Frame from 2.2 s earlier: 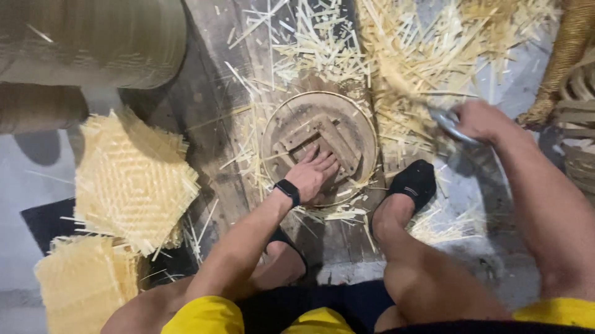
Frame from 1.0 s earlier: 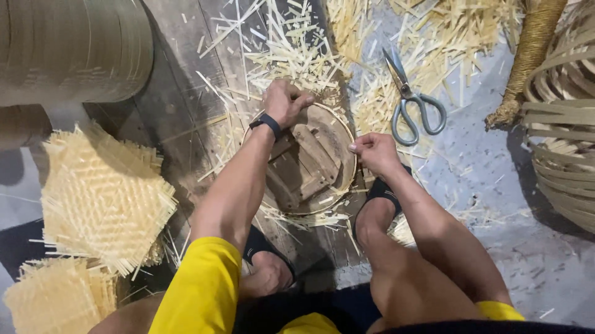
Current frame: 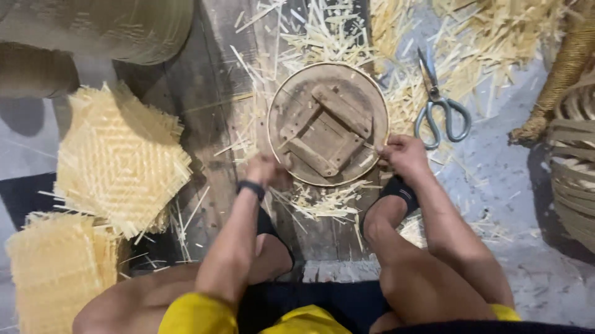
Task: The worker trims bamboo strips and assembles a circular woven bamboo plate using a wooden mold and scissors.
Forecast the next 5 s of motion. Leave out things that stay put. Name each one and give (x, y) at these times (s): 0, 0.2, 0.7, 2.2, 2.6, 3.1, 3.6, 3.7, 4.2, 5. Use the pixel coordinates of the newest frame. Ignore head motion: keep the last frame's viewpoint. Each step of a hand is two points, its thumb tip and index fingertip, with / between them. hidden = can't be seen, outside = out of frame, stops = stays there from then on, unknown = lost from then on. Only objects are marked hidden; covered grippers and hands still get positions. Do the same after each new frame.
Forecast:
round wooden mold: (327, 125) (326, 125) (320, 114) hidden hidden (318, 94) stops
round woven bamboo plate: (327, 125) (326, 125) (320, 115) (304, 99) (311, 96) outside hidden hidden hidden hidden
woven bamboo mat: (123, 160) (123, 160) (123, 160) (123, 160) (123, 160) (123, 160) (123, 160) (123, 160) (123, 160) (108, 156)
left hand: (288, 158)/(284, 158) (297, 169)/(293, 169) (289, 156)/(281, 157) (242, 55)/(245, 58) (363, 150)/(366, 121) (205, 74)/(215, 63) outside outside outside (173, 152)/(156, 136)
right hand: (383, 144)/(384, 138) (379, 142)/(383, 143) (449, 96)/(447, 95) (383, 155)/(381, 153) (389, 154)/(393, 162) (387, 146)/(390, 153) stops

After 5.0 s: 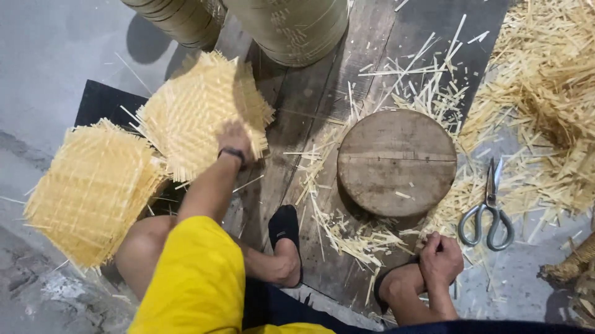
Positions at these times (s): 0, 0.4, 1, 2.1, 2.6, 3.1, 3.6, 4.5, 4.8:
woven bamboo mat: (205, 115) (208, 125) (373, 192) (397, 157) (395, 165) (395, 162) (421, 162) (398, 162) (397, 163)
left hand: (247, 141)/(242, 122) (265, 136)/(257, 133) (392, 213)/(389, 203) (344, 139)/(331, 140) (341, 140)/(330, 147) (344, 157)/(331, 153) (369, 186)/(371, 187) (343, 158)/(334, 154) (340, 158)/(324, 160)
right hand: (434, 233)/(432, 238) (430, 230)/(429, 234) (426, 214)/(427, 222) (434, 203)/(460, 200) (429, 225)/(427, 224) (383, 200)/(398, 173) (380, 196)/(395, 178) (380, 198)/(395, 172) (441, 211)/(467, 193)

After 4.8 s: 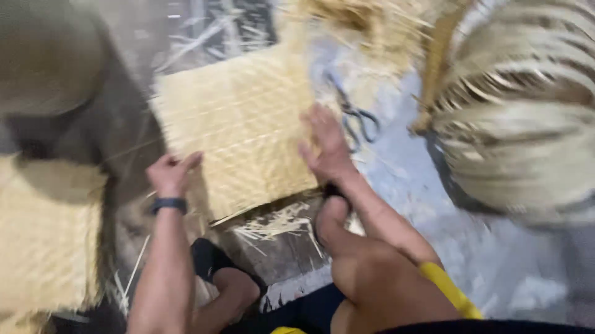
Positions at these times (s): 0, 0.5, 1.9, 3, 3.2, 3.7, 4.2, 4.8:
woven bamboo mat: (240, 130) (250, 148) stops
thin bamboo hoop: hidden (584, 184) outside (277, 183) (284, 199) (269, 177) (256, 153) (251, 152)
left hand: (197, 154)/(183, 168) (196, 155)/(147, 147) (284, 277)/(296, 238) (144, 165)/(173, 175) (161, 162)/(176, 183) (153, 143)/(160, 167) (160, 170)/(177, 185) (183, 177)/(178, 170)
right hand: (306, 145)/(312, 117) outside (289, 260)/(350, 228) (387, 133)/(375, 120) (357, 148)/(349, 137) (369, 146)/(353, 121) (353, 141)/(343, 118) (313, 130)/(313, 115)

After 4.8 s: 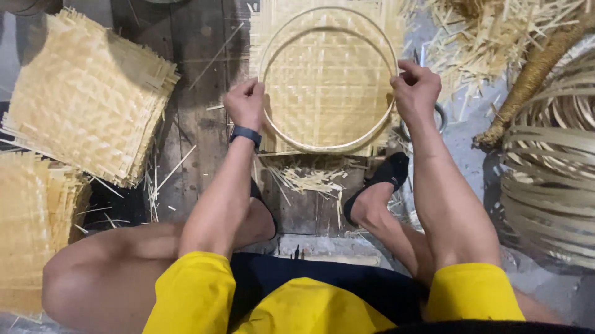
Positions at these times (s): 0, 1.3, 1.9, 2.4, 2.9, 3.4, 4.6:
woven bamboo mat: (327, 79) (327, 79) (327, 79) (325, 62) (324, 70) (327, 90) (357, 57)
thin bamboo hoop: (328, 79) (326, 81) (333, 83) (325, 87) (321, 89) (322, 96) (338, 70)
left hand: (257, 80)/(254, 74) (265, 91)/(259, 89) (326, 24)/(320, 1) (321, 17)/(318, 23) (312, 25)/(302, 41) (268, 34)/(271, 44) (253, 45)/(264, 52)
right hand: (394, 78)/(400, 63) (389, 85)/(392, 83) (295, 144)/(304, 107) (338, 38)/(341, 25) (366, 36)/(365, 44) (396, 50)/(391, 62) (419, 64)/(398, 59)

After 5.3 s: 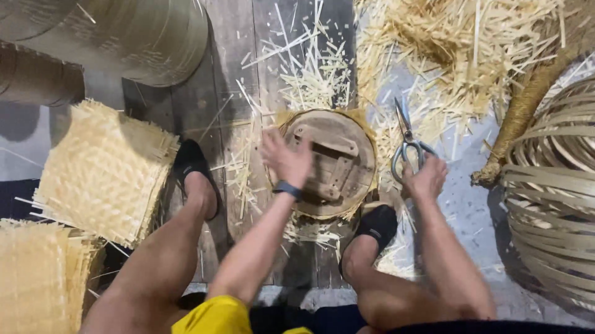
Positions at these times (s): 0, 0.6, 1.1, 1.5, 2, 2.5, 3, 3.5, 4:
metal scissors: (409, 142) (387, 171) (375, 152) (379, 148) (366, 146) (361, 135) (365, 133) (373, 147) (376, 147)
round wooden mold: (324, 163) (309, 158) (308, 163) (309, 156) (310, 167) (307, 162) (307, 157) (305, 166) (305, 165)
woven bamboo mat: (324, 163) (309, 158) (308, 163) (309, 156) (310, 167) (307, 162) (307, 157) (305, 166) (305, 165)
thin bamboo hoop: (324, 163) (309, 158) (308, 163) (309, 156) (310, 167) (307, 162) (307, 157) (305, 166) (305, 165)
left hand: (306, 134)/(270, 129) (345, 166)/(324, 135) (341, 175)/(324, 137) (333, 187)/(336, 146) (323, 197)/(340, 161) (346, 175)/(315, 148) (335, 192)/(320, 154) (315, 207)/(321, 167) (319, 195)/(315, 160)
right hand: (403, 164)/(421, 155) (382, 185)/(398, 173) (373, 163)/(391, 156) (378, 161)/(394, 153) (371, 157)/(389, 148) (373, 154)/(384, 143) (377, 152)/(392, 145) (381, 155)/(393, 149) (383, 161)/(397, 152)

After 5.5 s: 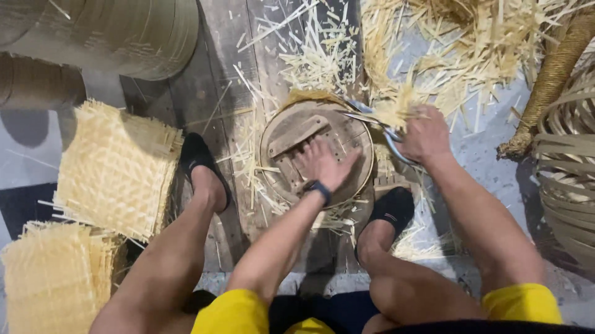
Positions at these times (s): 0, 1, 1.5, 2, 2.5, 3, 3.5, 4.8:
metal scissors: (383, 122) (384, 126) (371, 115) (391, 125) (450, 99) (463, 112) stops
round wooden mold: (316, 154) (321, 156) (322, 155) (321, 160) (321, 160) (321, 165) (321, 155) (338, 123)
woven bamboo mat: (316, 154) (321, 156) (322, 155) (321, 160) (321, 160) (321, 165) (321, 155) (335, 131)
thin bamboo hoop: (316, 154) (321, 156) (322, 155) (321, 160) (321, 160) (321, 165) (321, 155) (335, 131)
left hand: (356, 158)/(317, 133) (344, 187)/(333, 145) (329, 198)/(337, 155) (313, 194)/(336, 165) (330, 177)/(328, 169) (343, 109)/(332, 109) (283, 113)/(275, 125) (308, 166)/(291, 159)
right hand: (386, 135)/(406, 120) (385, 131)/(399, 119) (383, 127)/(406, 120) (391, 135)/(415, 121) (433, 126)/(458, 125) (372, 155)/(375, 155) (373, 170)/(375, 171) (347, 139)/(352, 123)

